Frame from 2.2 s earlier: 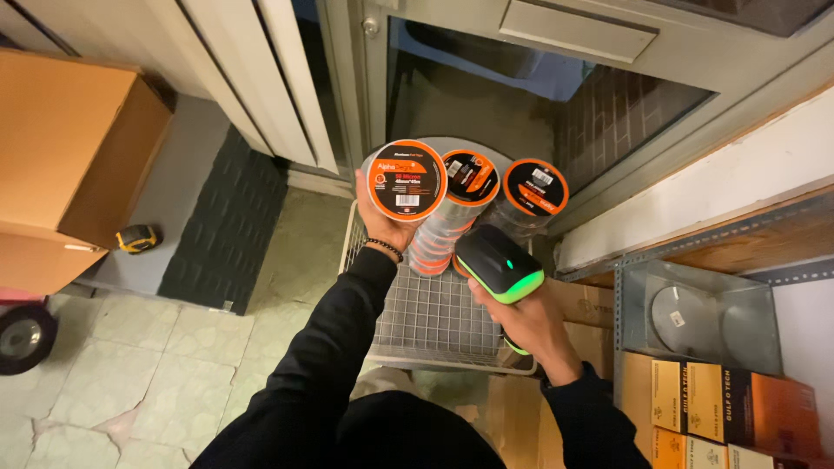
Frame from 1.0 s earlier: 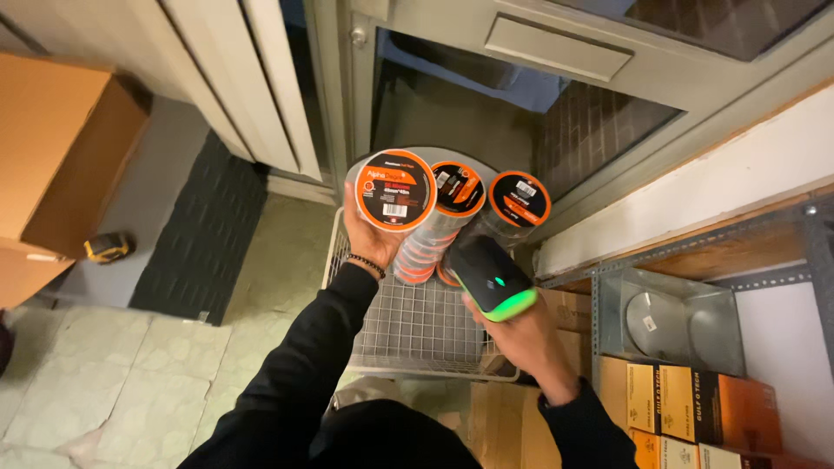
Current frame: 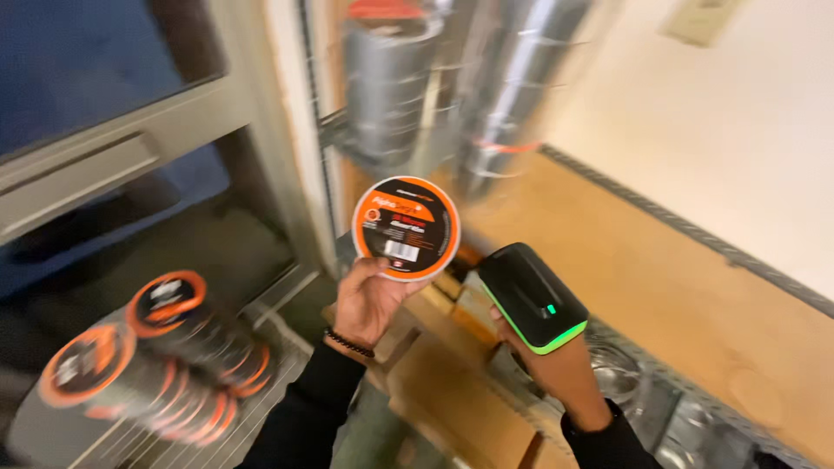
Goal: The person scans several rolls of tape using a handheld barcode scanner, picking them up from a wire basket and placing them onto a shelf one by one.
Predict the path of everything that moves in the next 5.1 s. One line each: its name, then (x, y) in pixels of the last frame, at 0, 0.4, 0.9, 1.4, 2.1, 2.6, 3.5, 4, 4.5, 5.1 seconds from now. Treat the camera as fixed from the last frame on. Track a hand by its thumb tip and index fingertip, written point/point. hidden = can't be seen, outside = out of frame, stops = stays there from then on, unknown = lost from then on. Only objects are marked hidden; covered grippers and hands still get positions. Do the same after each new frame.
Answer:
black and green barcode scanner: (532, 297) (699, 303) (712, 295) (706, 296) (702, 292) (557, 294) (256, 350) (206, 362) (182, 367) (182, 363)
foil tape roll with black and orange label: (405, 229) (591, 220) (598, 189) (601, 178) (592, 180) stops
foil tape roll with black and orange label: (89, 366) (89, 366) (89, 366) (89, 366) (89, 366) (89, 366) (89, 366) (102, 365) (102, 377) (51, 388)
left hand: (390, 263)/(401, 229) (581, 272)/(565, 201) (610, 219)/(563, 171) (612, 213)/(570, 172) (594, 199)/(582, 199) (393, 288)/(390, 315) (62, 368)/(55, 397) (98, 370)/(77, 388) (85, 389)/(110, 395) (75, 394)/(84, 382)
right hand: (498, 328)/(496, 306) (650, 309)/(654, 328) (668, 302)/(666, 315) (662, 304)/(658, 308) (656, 299)/(663, 318) (528, 315)/(524, 314) (237, 384)/(254, 395) (190, 396)/(222, 402) (171, 404)/(203, 411) (167, 410)/(200, 415)

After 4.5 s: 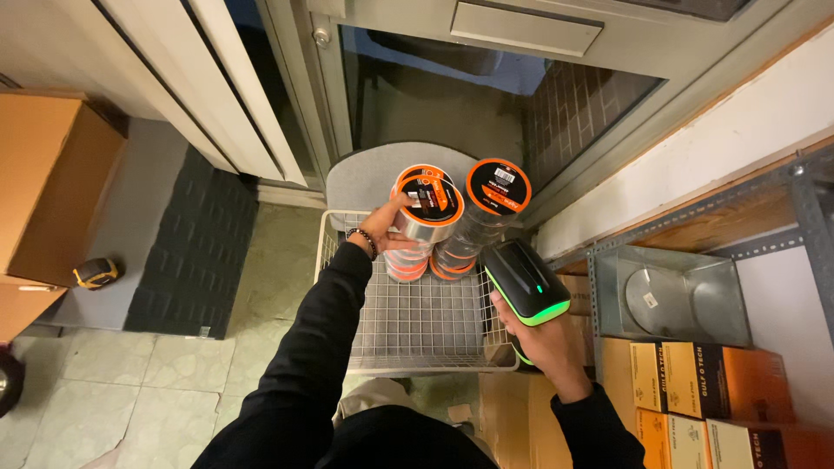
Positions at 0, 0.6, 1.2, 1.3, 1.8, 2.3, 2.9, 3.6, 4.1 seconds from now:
black and green barcode scanner: (524, 283) (517, 274) (496, 263) (496, 264) (493, 266) (499, 269) (644, 340) outside outside
foil tape roll with black and orange label: (429, 203) (419, 192) (416, 178) (418, 179) (415, 177) (414, 178) (551, 230) outside outside
left hand: (415, 201)/(410, 212) (421, 207)/(425, 199) (379, 165)/(409, 165) (383, 165)/(412, 166) (379, 166)/(409, 165) (379, 174)/(413, 165) (501, 208)/(538, 201) outside outside
right hand: (493, 300)/(508, 330) (479, 294)/(494, 323) (481, 290)/(495, 296) (478, 293)/(491, 291) (478, 295)/(487, 295) (473, 289)/(495, 308) (588, 335)/(589, 344) outside outside

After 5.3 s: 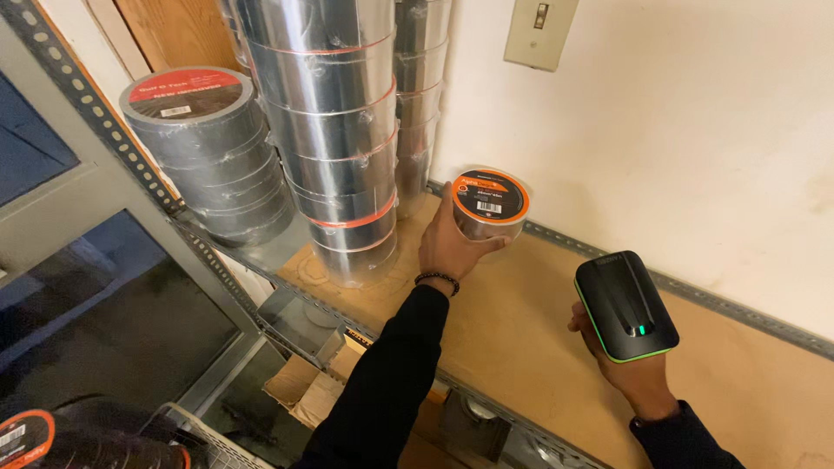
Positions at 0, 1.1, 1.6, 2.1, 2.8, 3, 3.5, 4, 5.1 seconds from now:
black and green barcode scanner: (625, 306) (602, 309) (512, 328) (261, 416) outside outside outside outside outside
foil tape roll with black and orange label: (489, 205) (491, 204) (501, 225) stops
left hand: (508, 243)/(451, 181) (487, 249)/(464, 197) (267, 355)/(281, 382) outside outside outside outside outside outside
right hand: (580, 318)/(574, 315) (571, 317)/(561, 304) (476, 357)/(466, 346) (262, 461)/(239, 446) outside outside outside outside outside

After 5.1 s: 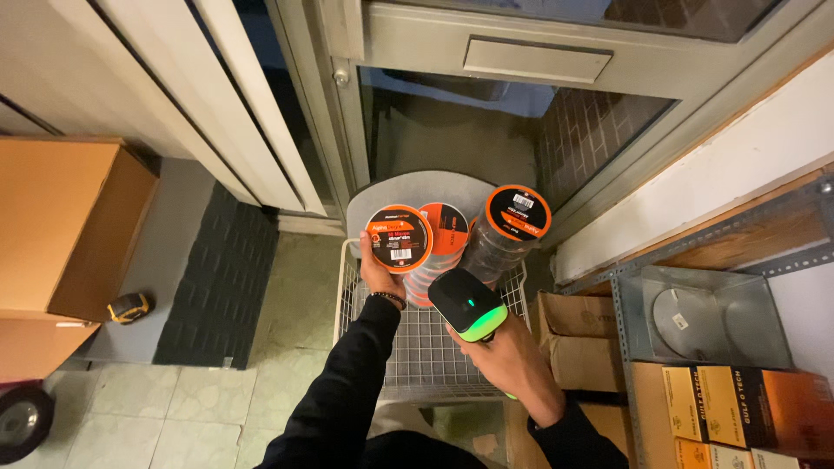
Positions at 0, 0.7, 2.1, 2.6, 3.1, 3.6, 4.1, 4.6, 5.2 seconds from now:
black and green barcode scanner: (467, 305) (640, 351) outside outside outside outside outside outside outside
foil tape roll with black and orange label: (397, 238) (527, 241) outside outside outside outside outside outside hidden
left hand: (364, 235)/(384, 228) (477, 217)/(512, 213) outside outside outside outside outside outside outside
right hand: (451, 329)/(466, 347) (597, 362)/(584, 373) outside outside outside outside outside outside outside

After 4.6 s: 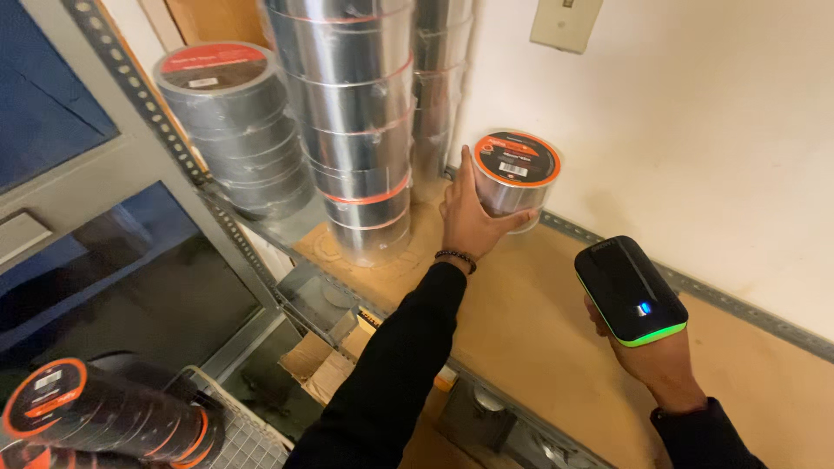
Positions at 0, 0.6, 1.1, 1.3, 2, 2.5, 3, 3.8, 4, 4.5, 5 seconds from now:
black and green barcode scanner: (631, 290) (552, 320) (232, 411) (141, 453) outside outside outside outside outside outside (121, 464)
foil tape roll with black and orange label: (515, 167) (510, 185) stops
left hand: (534, 214)/(463, 145) (322, 305)/(330, 326) (4, 455)/outside outside outside outside outside outside outside outside outside
right hand: (603, 308)/(588, 306) (511, 353)/(509, 337) (210, 452)/(216, 460) outside outside outside outside outside outside outside outside

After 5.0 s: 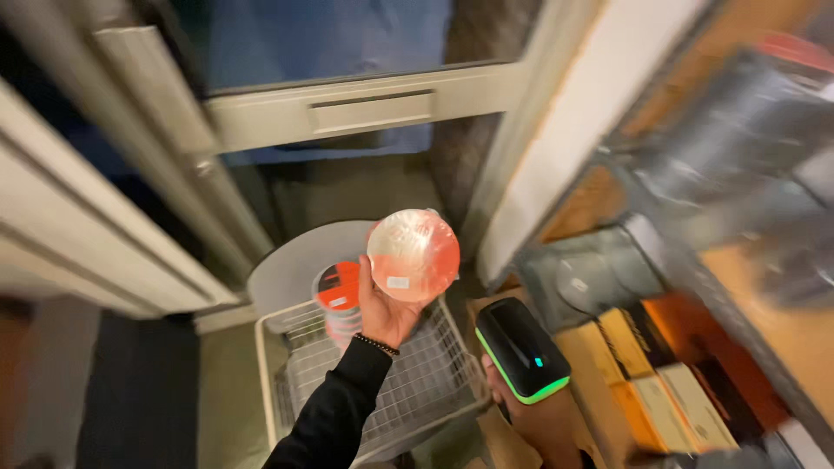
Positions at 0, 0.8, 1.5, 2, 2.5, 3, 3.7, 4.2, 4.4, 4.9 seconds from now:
black and green barcode scanner: (521, 349) outside outside outside outside outside outside outside (770, 410) (516, 327)
foil tape roll with orange and grey label: (413, 255) outside outside outside outside outside outside outside hidden hidden
left hand: (363, 258)/(401, 238) (832, 334)/outside outside outside outside outside outside (774, 337)/(738, 350) (570, 307)/(563, 322) (349, 304)/(346, 317)
right hand: (489, 366)/(492, 383) outside outside outside outside outside outside outside (735, 426)/(720, 394) (495, 356)/(487, 344)

